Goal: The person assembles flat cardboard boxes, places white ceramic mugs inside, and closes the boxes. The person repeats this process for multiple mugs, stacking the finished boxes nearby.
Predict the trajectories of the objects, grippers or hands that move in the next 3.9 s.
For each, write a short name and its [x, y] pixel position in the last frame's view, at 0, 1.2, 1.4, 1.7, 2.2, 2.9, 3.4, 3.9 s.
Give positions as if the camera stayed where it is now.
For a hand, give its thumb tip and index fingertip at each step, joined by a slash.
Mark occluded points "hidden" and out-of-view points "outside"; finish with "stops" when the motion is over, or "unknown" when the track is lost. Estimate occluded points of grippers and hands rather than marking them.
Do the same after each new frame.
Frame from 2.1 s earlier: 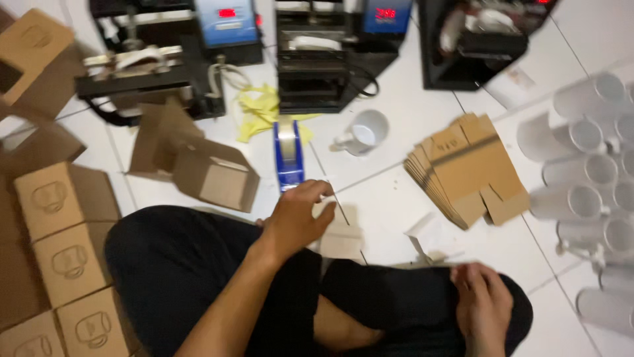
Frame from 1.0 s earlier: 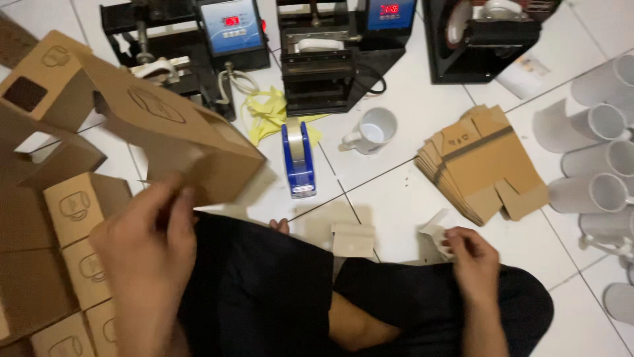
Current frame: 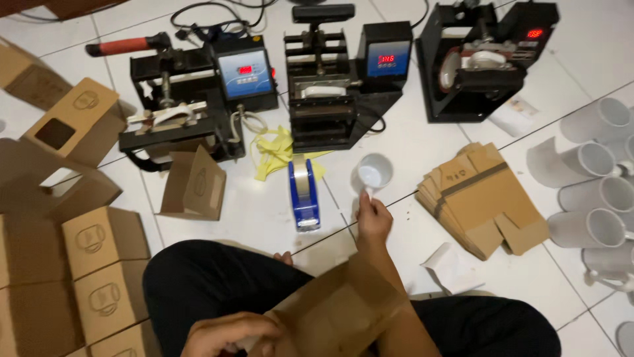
brown cardboard mug box: [335, 310] [431, 237] [428, 240] [415, 239] [388, 237] [372, 224] [393, 232] [388, 222]
white printed ceramic mug: [372, 174] [470, 220] [465, 219] [457, 217] [486, 220] [403, 230] [391, 237] [384, 218]
left hand: [276, 345]/[280, 347] [415, 298]/[410, 258] [415, 236]/[406, 179] [433, 234]/[440, 199] [359, 207]/[348, 222] [362, 201]/[357, 215] [372, 195]/[364, 207] [374, 183]/[380, 189]
right hand: [365, 197]/[365, 216] [457, 256]/[452, 262] [454, 257]/[452, 257] [448, 257]/[448, 259] [486, 258]/[481, 260] [429, 273]/[431, 271] [414, 275]/[421, 271] [398, 246]/[408, 242]

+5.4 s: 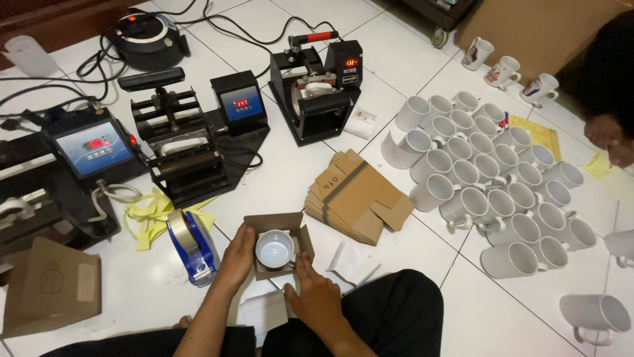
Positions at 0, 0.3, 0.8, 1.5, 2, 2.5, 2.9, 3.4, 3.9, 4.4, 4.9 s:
brown cardboard mug box: [277, 248] [276, 248] [277, 243] [275, 247] [274, 246] [274, 245] [275, 247] [275, 251] [273, 261] [273, 256] [271, 254]
left hand: [250, 233]/[245, 228] [249, 235]/[246, 229] [264, 261]/[247, 238] [263, 279]/[254, 255] [261, 276]/[258, 256] [262, 276]/[251, 258] [261, 282]/[242, 256] [261, 249]/[248, 233] [267, 305]/[262, 260] [279, 292]/[271, 251] [278, 276]/[271, 254]
right hand: [287, 292]/[299, 260] [290, 295]/[299, 261] [287, 305]/[299, 261] [285, 303]/[298, 276] [282, 299]/[298, 272] [285, 304]/[293, 274] [299, 290]/[295, 277] [284, 260]/[298, 247] [293, 269]/[297, 239] [290, 278]/[291, 253] [289, 273]/[288, 251]

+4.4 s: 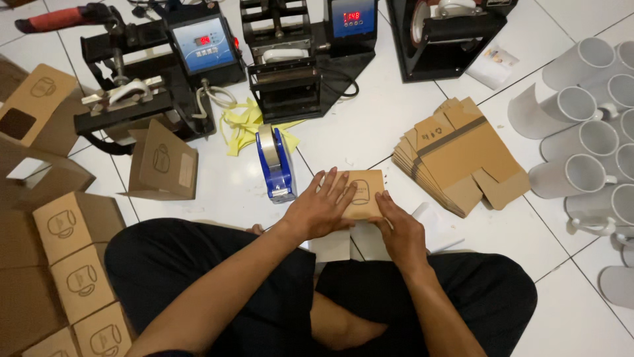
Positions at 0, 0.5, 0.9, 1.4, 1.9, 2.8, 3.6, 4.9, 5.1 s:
brown cardboard mug box: [357, 196] [354, 195] [350, 195] [354, 194] [350, 199] [356, 195] [357, 196] [353, 196] [339, 210]
left hand: [356, 233]/[356, 191] [359, 217]/[357, 194] [359, 220]/[365, 196] [363, 222]/[368, 194] [359, 224]/[364, 197] [354, 221]/[352, 193] [352, 224]/[363, 200] [354, 232]/[355, 199] [343, 246]/[338, 213]
right hand: [370, 224]/[377, 199] [370, 218]/[374, 196] [377, 217]/[379, 196] [381, 217]/[380, 201] [381, 218]/[383, 202] [377, 226]/[393, 202] [376, 243]/[381, 205] [411, 234]/[425, 212] [376, 236]/[391, 202]

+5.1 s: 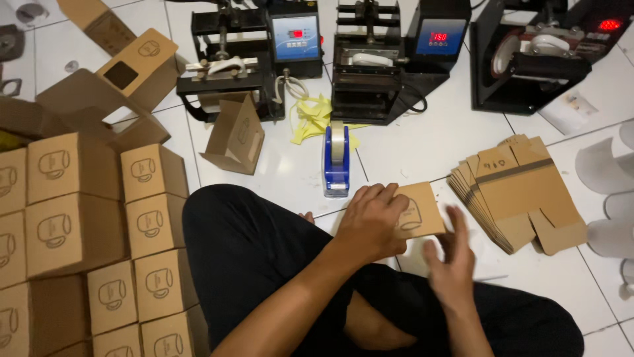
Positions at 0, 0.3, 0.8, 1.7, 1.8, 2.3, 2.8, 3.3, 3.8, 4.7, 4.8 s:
brown cardboard mug box: [411, 210] [314, 205] [56, 310] [39, 303] [41, 306] [14, 310] [14, 310] hidden hidden hidden hidden
folded white transfer paper: [376, 251] [376, 251] [376, 251] [376, 251] [376, 251] [376, 251] [355, 244] [450, 240] [449, 244] [404, 242] [413, 239]
creased white transfer paper: [482, 260] [482, 260] [482, 260] [482, 260] [482, 260] [482, 260] [482, 260] [482, 260] [482, 260] [410, 243] [419, 240]
left hand: [398, 247]/[401, 215] [325, 249]/[312, 207] [120, 331]/[74, 315] [90, 302]/[63, 302] [93, 302]/[61, 302] [212, 238]/[194, 203] [350, 278]/[346, 268] [371, 249]/[362, 233] [373, 261]/[368, 245] [409, 237]/[401, 231] [419, 245]/[407, 239]
right hand: [432, 245]/[451, 216] [344, 230]/[365, 190] [97, 316]/[101, 271] [102, 302]/[104, 302] [107, 301]/[108, 305] [238, 249]/[235, 240] [368, 272]/[375, 240] [452, 259]/[462, 246] [455, 264]/[459, 264] [434, 249]/[436, 238] [436, 245]/[430, 234]

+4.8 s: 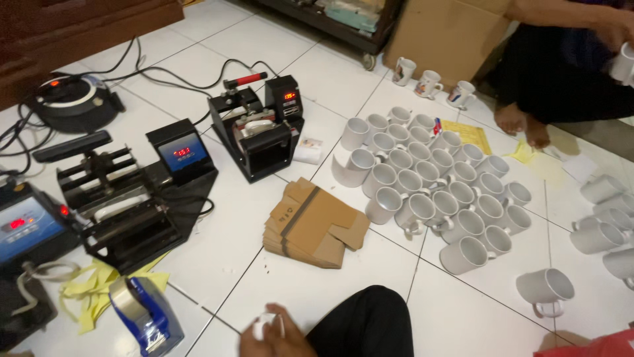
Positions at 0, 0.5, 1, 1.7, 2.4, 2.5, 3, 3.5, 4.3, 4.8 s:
folded white transfer paper: [266, 324] [289, 313] [289, 331] [267, 344] [245, 337] [242, 336] [237, 329] hidden hidden hidden
creased white transfer paper: [266, 324] [289, 313] [289, 331] [267, 344] [244, 337] [241, 336] [236, 329] hidden hidden hidden
left hand: [274, 325]/[264, 326] [277, 315]/[259, 314] [307, 331]/[290, 307] [259, 323]/[255, 320] [246, 331]/[249, 326] [241, 330]/[246, 332] [221, 301]/[237, 321] [245, 300]/[237, 315] [234, 336]/[218, 328] [240, 353]/outside
right hand: [274, 321]/[270, 312] [280, 313]/[278, 318] [283, 325]/[280, 316] [265, 322]/[256, 330] [256, 316]/[259, 297] [252, 315]/[248, 304] [239, 315]/[234, 310] [257, 305]/[239, 306] [273, 338]/[271, 347] [399, 308]/[386, 292]

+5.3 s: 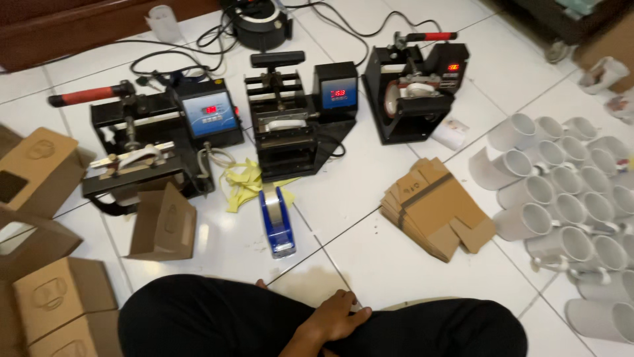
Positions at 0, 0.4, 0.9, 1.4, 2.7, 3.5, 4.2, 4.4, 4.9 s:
cardboard box blank with dark stripe: [444, 207] [444, 207] [444, 207] [444, 207] [441, 214] [507, 202] [384, 291] [394, 301] [384, 273]
left hand: [371, 315]/[356, 312] [344, 318]/[343, 317] [342, 309]/[340, 306] [343, 313]/[339, 305] [351, 315]/[342, 305] [358, 282]/[346, 262] [376, 328]/[381, 288] [350, 349]/[351, 246] [373, 313]/[344, 232]

